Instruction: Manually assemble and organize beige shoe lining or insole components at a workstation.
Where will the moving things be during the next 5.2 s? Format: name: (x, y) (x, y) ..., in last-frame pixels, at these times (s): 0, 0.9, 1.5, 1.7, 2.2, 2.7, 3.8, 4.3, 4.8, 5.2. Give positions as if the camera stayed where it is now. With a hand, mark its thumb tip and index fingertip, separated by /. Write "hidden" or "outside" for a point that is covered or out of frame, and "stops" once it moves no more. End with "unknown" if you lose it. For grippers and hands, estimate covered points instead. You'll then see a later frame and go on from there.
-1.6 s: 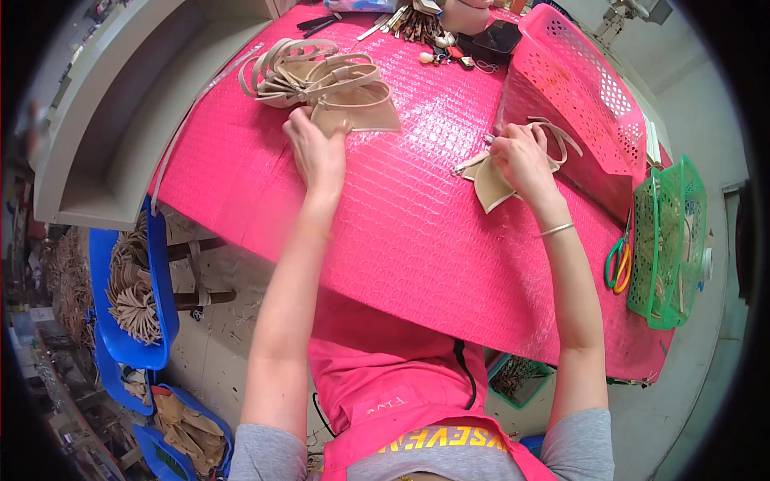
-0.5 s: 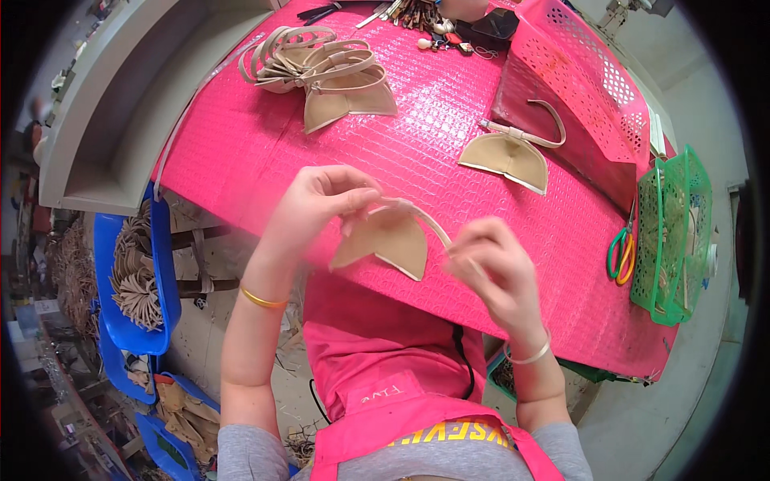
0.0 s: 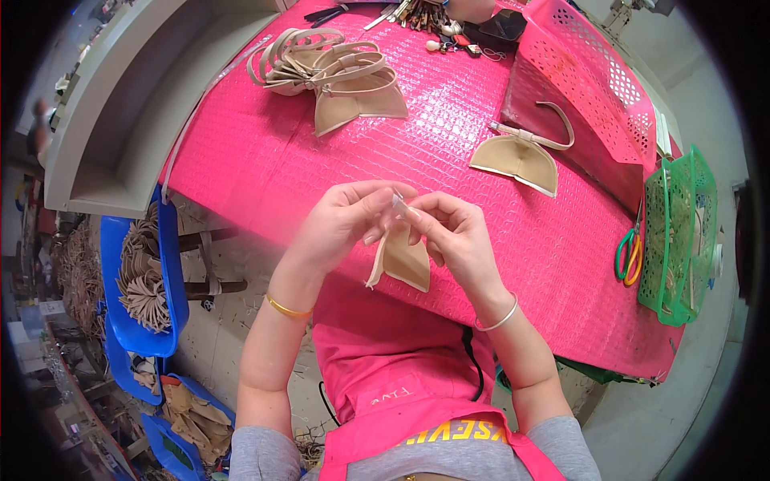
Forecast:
beige heel piece with buckle strap: (402, 255) (393, 250) (417, 253) (422, 230) (411, 215) (415, 222) (386, 211) (398, 180) (363, 124) (363, 124)
beige heel piece with buckle strap: (517, 158) (517, 158) (517, 158) (517, 158) (517, 158) (517, 158) (517, 158) (517, 158) (465, 268) (397, 238)
left hand: (388, 188)/(410, 194) (386, 202)/(398, 190) (402, 225)/(402, 220) (435, 218)/(443, 206) (432, 217)/(450, 210) (421, 232)/(444, 230) (420, 242)/(421, 229) (374, 149)/(369, 132) (459, 223)/(465, 209) (381, 190)/(383, 183)
right hand: (412, 211)/(403, 215) (406, 211)/(399, 214) (424, 222)/(416, 211) (457, 216)/(455, 192) (458, 269)/(443, 251) (451, 206)/(452, 207) (430, 215)/(432, 220) (448, 135)/(445, 113) (488, 236)/(484, 223) (527, 341)/(508, 328)

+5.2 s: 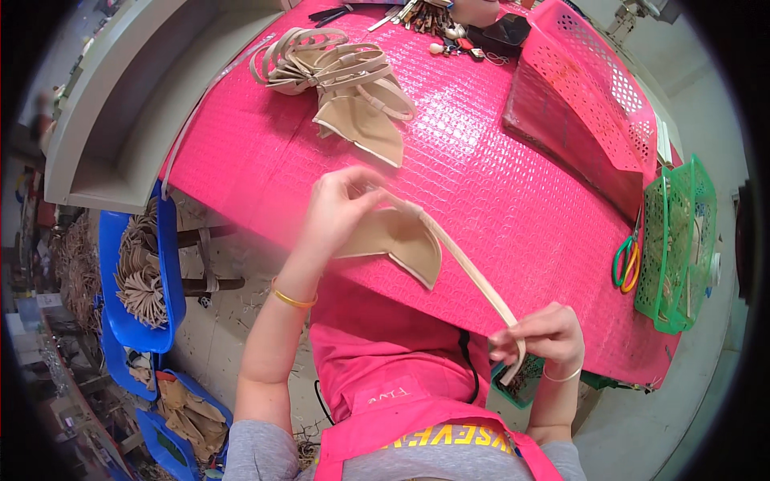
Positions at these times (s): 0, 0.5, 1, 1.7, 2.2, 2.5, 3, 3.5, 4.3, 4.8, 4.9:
beige heel piece with buckle strap: (395, 240) (401, 259) (396, 256) (394, 248) (399, 250) (391, 242) (388, 241) (384, 221) (409, 210) (405, 217) (404, 223)
left hand: (380, 192)/(382, 185) (377, 203)/(390, 202) (374, 207)/(388, 198) (375, 203)/(383, 179) (400, 200)/(406, 177) (386, 193)/(393, 172) (384, 192)/(390, 178) (379, 237)/(369, 207) (437, 213)/(452, 205) (428, 220)/(444, 213) (423, 225)/(439, 211)
right hand: (522, 346)/(504, 333) (402, 224)/(398, 221) (387, 215)/(385, 217) (391, 202)/(385, 203) (411, 188)/(406, 189) (394, 186)/(390, 185) (394, 194)/(394, 196) (423, 200)/(410, 190) (451, 267)/(447, 258) (440, 259)/(438, 251) (449, 210)/(452, 199)

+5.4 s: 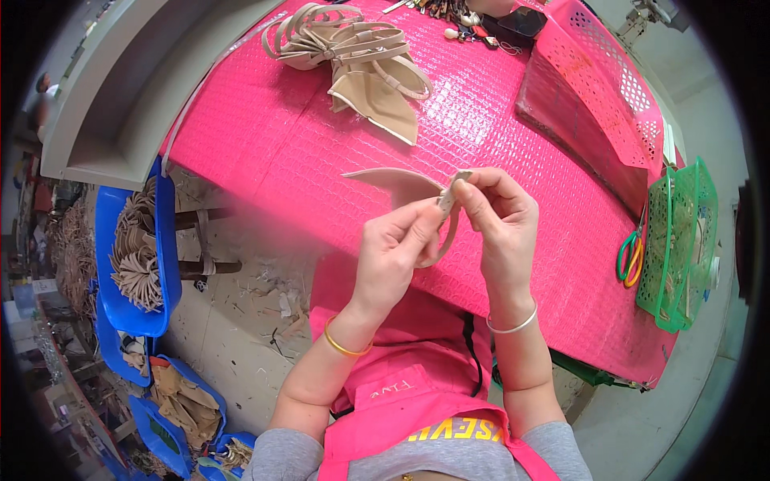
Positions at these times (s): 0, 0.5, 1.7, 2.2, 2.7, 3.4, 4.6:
beige heel piece with buckle strap: (411, 190) (390, 180) (367, 187) (342, 242) (390, 282) (413, 174) (395, 150)
bundle of beige strapped heel pieces: (339, 46) (339, 46) (339, 46) (339, 46) (339, 46) (338, 55) (364, 79)
left hand: (433, 212)/(448, 199) (428, 212)/(428, 173) (403, 224)/(404, 208) (397, 213)/(367, 154) (403, 222)/(404, 216) (360, 78)/(363, 56) (298, 40)/(299, 52)
right hand: (462, 184)/(458, 181) (450, 209)/(459, 223) (406, 176)/(403, 179) (422, 228)/(414, 186) (456, 181)/(425, 169) (444, 107)/(422, 107) (398, 75)/(396, 80)

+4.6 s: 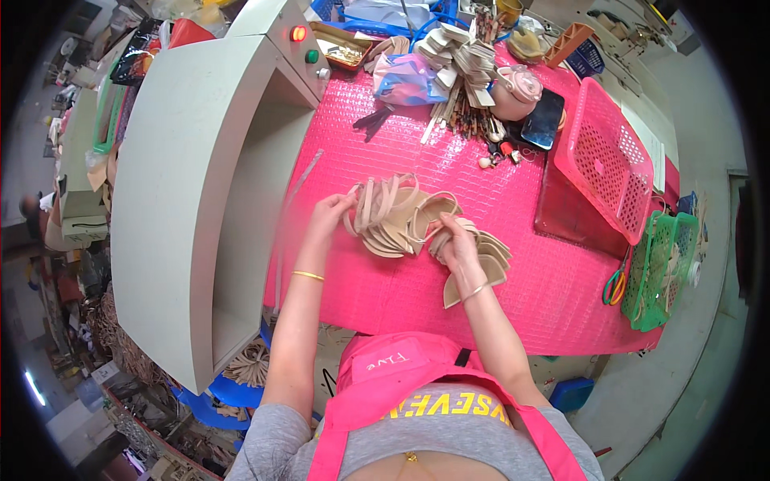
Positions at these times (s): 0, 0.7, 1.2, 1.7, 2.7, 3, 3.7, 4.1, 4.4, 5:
bundle of beige strapped heel pieces: (421, 226) (412, 218) (394, 215) (388, 207) (395, 233) (398, 235) (399, 226) (401, 224) (395, 217) (398, 230)
long pale ribbon strip: (288, 216) (288, 216) (288, 216) (279, 208) (293, 286) (300, 284) (319, 279) (313, 285) (313, 281) (331, 273)
left hand: (351, 195)/(355, 203) (373, 208)/(374, 201) (321, 188)/(325, 190) (345, 215)/(354, 215) (369, 234)/(374, 229) (364, 235)/(374, 232) (389, 244)/(373, 225) (396, 233)/(384, 220) (390, 229)/(382, 217) (351, 267)/(344, 251)
right hand: (444, 215)/(442, 215) (392, 197)/(390, 199) (377, 215)/(371, 208) (353, 218)/(353, 202) (385, 246)/(375, 226) (379, 238)/(381, 230) (387, 235)/(384, 230) (399, 234)/(398, 233) (396, 222)/(395, 229) (421, 224)/(424, 238)

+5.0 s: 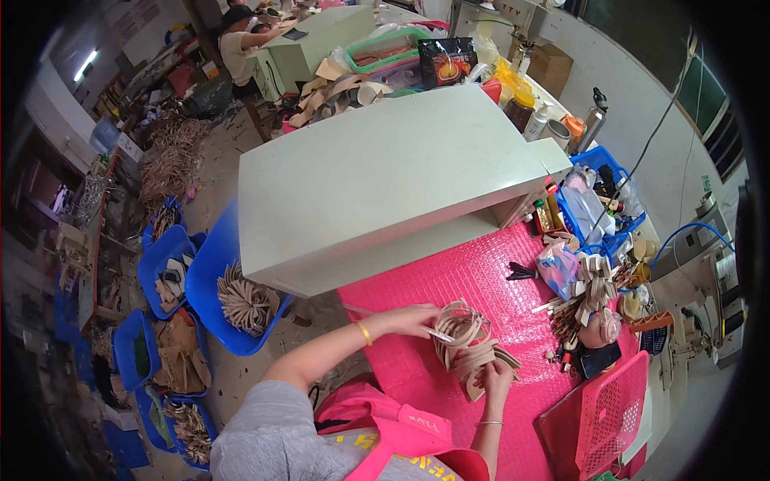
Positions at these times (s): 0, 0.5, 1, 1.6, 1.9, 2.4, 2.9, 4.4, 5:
bundle of beige strapped heel pieces: (472, 349) (473, 354) (463, 347) (463, 347) (463, 347) (463, 347) (463, 348) (456, 344) (454, 352)
long pale ribbon strip: (415, 328) (392, 313) (454, 330) (455, 330) (452, 335) (427, 323) (421, 287) (402, 313) (411, 313)
left hand: (428, 339)/(435, 326) (464, 319)/(462, 325) (450, 323)/(455, 331) (447, 329)/(452, 343) (448, 337)/(447, 348) (421, 321)/(417, 316) (458, 326)/(458, 326) (444, 334)/(444, 330) (447, 341)/(443, 340)
right hand: (489, 359)/(481, 368) (495, 378)/(492, 378) (481, 390)/(484, 394) (468, 330)/(451, 334) (454, 347)/(451, 340) (472, 321)/(477, 319) (465, 308)/(466, 304) (457, 334)/(453, 328) (451, 335)/(451, 338)

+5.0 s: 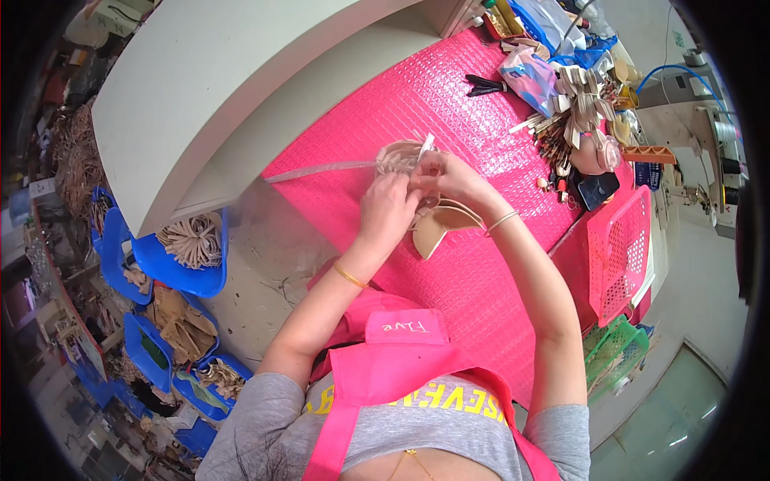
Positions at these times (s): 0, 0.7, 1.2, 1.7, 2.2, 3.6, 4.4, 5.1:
bundle of beige strapped heel pieces: (426, 197) (413, 202) (424, 193) (424, 193) (424, 193) (272, 296) (134, 176) hidden
long pale ribbon strip: (355, 165) (341, 163) (371, 159) (355, 171) (338, 179) (370, 137) stops
green and orange handled scissors: hidden hidden (560, 350) (523, 351) (423, 248) (522, 329) stops
left hand: (412, 187)/(407, 187) (394, 218)/(387, 221) (380, 140)/(381, 138) (349, 162)/(356, 163) (357, 180)/(367, 180) (237, 293)/(232, 258) (277, 251)/(279, 242) (444, 296)/(457, 293)
right hand: (415, 179)/(417, 181) (405, 170)/(388, 157) (566, 338)/(569, 341) (517, 349)/(532, 339) (444, 238)/(389, 232) (520, 302)/(525, 293) (467, 318)/(470, 306) (587, 377)/(594, 374)

